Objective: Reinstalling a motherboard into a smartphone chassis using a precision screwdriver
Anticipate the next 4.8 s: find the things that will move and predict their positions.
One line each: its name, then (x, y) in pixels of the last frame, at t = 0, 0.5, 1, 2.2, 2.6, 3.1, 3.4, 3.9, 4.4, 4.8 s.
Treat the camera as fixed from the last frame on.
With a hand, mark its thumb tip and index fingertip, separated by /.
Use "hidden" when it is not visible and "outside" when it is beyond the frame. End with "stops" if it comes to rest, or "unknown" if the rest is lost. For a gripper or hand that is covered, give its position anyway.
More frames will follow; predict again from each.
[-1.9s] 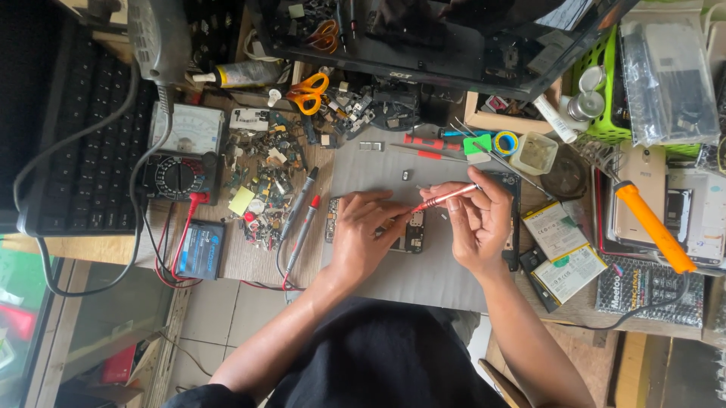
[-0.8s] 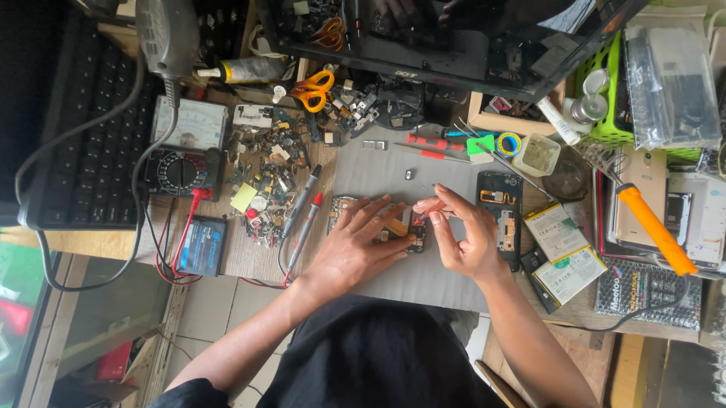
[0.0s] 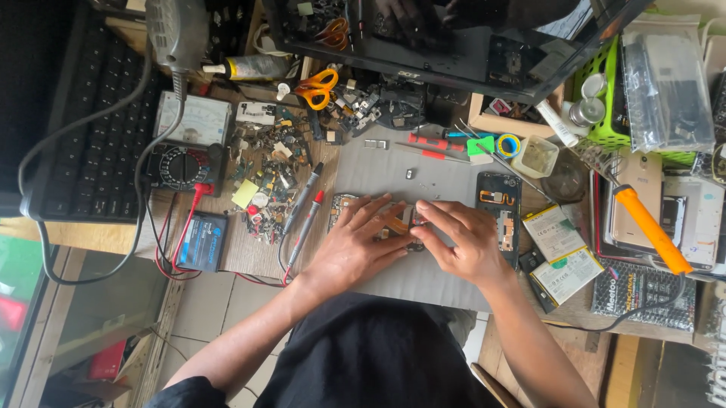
red precision screwdriver: (422, 218) (425, 215) (419, 217) (418, 218) (418, 216) (417, 216) (484, 196) (430, 215) (426, 214) (424, 217)
left hand: (409, 251)/(412, 241) (408, 249)/(413, 240) (407, 248)/(410, 240) (407, 248)/(411, 239) (407, 248)/(411, 239) (409, 248)/(412, 239) (408, 249)/(417, 222) (407, 248)/(414, 231) stops
right hand: (416, 225)/(417, 202) (425, 216)/(423, 195) (423, 221)/(414, 201) (420, 219)/(416, 200) (417, 216)/(409, 194) (424, 212)/(425, 190) (507, 191)/(522, 164) (444, 208)/(447, 188) (438, 210)/(438, 191) (432, 215)/(430, 195)

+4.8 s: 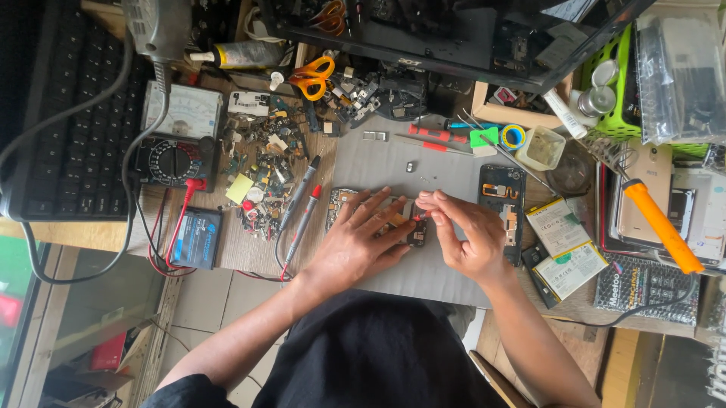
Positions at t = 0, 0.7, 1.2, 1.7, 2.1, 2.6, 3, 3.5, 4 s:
right hand: (434, 212)/(432, 191) (425, 217)/(411, 194) (412, 212)/(410, 190) (434, 212)/(434, 191) (431, 217)/(424, 199) (432, 215)/(427, 190) (440, 213)/(427, 183) (424, 213)/(417, 187) (423, 210)/(423, 194)

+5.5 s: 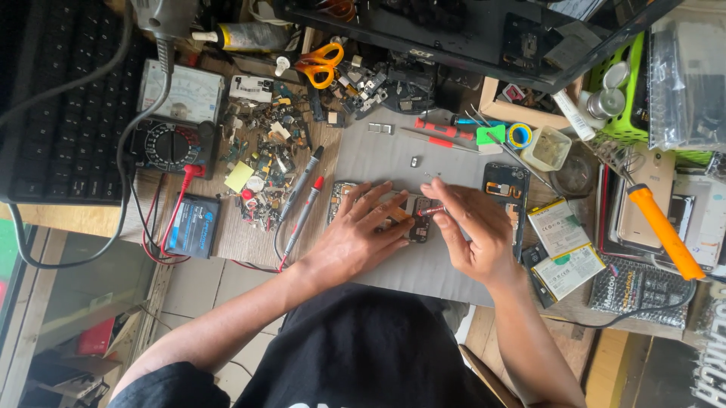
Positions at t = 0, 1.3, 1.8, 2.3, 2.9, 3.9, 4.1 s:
red precision screwdriver: (433, 211) (506, 189) (514, 190) (484, 197) stops
left hand: (408, 240)/(412, 226) (410, 239)/(420, 214) (407, 243)/(413, 205) (411, 241)/(413, 208) (445, 221)/(439, 209) (435, 216)/(433, 213) (434, 215)/(434, 215)
right hand: (436, 213)/(430, 182) (522, 188)/(551, 159) (526, 187)/(555, 162) (495, 193)/(511, 168) (504, 196)/(526, 167) (504, 196)/(526, 168) (499, 197)/(520, 168)

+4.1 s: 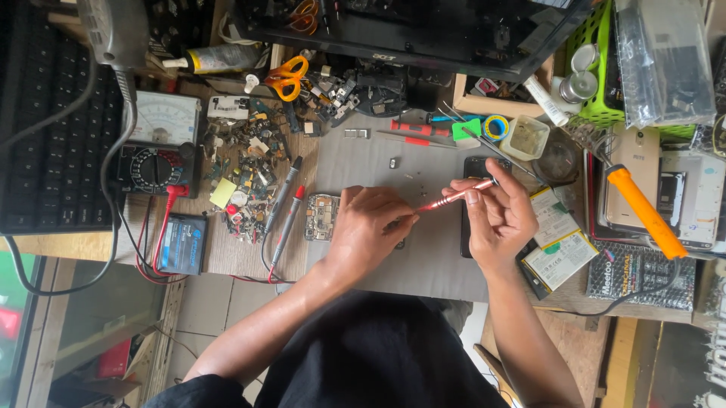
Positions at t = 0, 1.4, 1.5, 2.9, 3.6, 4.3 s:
red precision screwdriver: (455, 197) (456, 200) (450, 204) (414, 229) stops
left hand: (412, 215)/(413, 215) (403, 237)/(397, 213) (399, 251)/(392, 215) (389, 249)/(390, 235) stops
right hand: (472, 192)/(488, 162) (468, 199)/(482, 170) (461, 203)/(474, 175) (420, 230)/(404, 207) (415, 227)/(402, 208) (421, 229)/(406, 202)

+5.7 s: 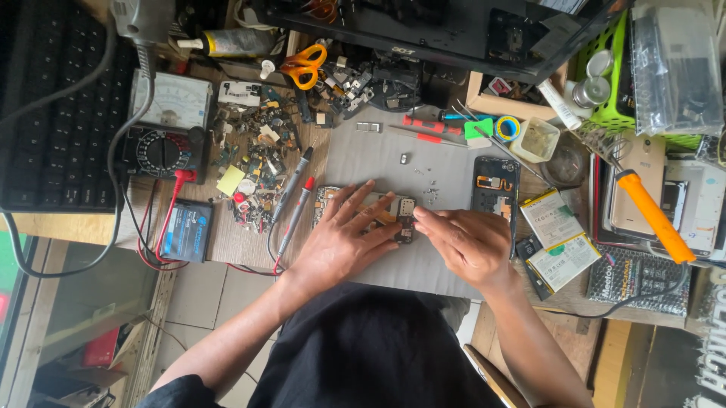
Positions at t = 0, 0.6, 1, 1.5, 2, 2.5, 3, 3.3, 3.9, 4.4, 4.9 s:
red precision screwdriver: (421, 223) (428, 219) (489, 200) (472, 200) (471, 200) (473, 200) (472, 202) (473, 202) (471, 203) (468, 207) (430, 216)
left hand: (399, 245)/(401, 230) (399, 242)/(408, 226) (414, 236)/(408, 221) (412, 225)/(408, 220) (414, 222)/(410, 217) (434, 221)/(425, 208) (429, 213)/(427, 210) (429, 216)/(427, 213) (428, 216)/(428, 212) (398, 226)/(400, 210) (383, 244)/(396, 238)
right hand: (430, 222)/(416, 208) (440, 223)/(439, 191) (492, 203)/(531, 172) (477, 203)/(500, 173) (475, 202)/(497, 171) (490, 199)/(515, 163) (488, 201)/(516, 167) (485, 202)/(512, 168) (480, 205)/(506, 170) (476, 212)/(509, 176) (433, 218)/(447, 187)

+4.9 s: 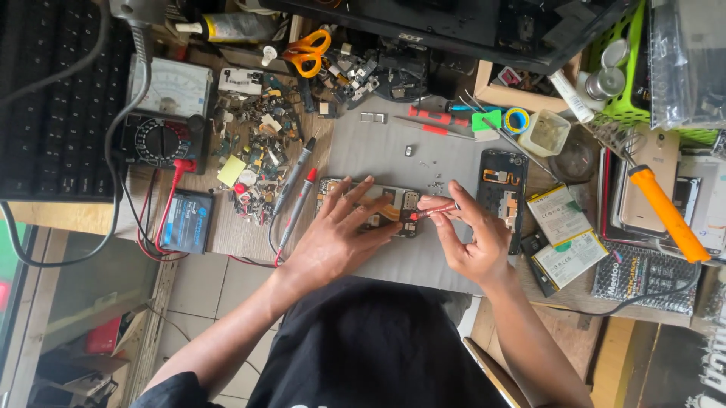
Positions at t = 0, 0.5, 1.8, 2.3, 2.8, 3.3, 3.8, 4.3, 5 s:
red precision screwdriver: (434, 211) (407, 216) (410, 218) (420, 218) (431, 215) (454, 212) (493, 199) (505, 195) (497, 192)
left hand: (386, 238)/(399, 232) (385, 237)/(397, 232) (385, 236)/(398, 232) (395, 233)/(398, 227) (406, 222)/(404, 216) (405, 218)/(402, 219) (409, 155)/(407, 155) (417, 186)/(423, 182) (428, 203)/(426, 189)
right hand: (438, 212)/(453, 181) (419, 220)/(403, 202) (417, 218)/(410, 205) (427, 225)/(410, 195) (432, 220)/(439, 189) (460, 219)/(475, 184) (499, 205)/(533, 177) (514, 201)/(552, 178) (505, 198)/(537, 173)

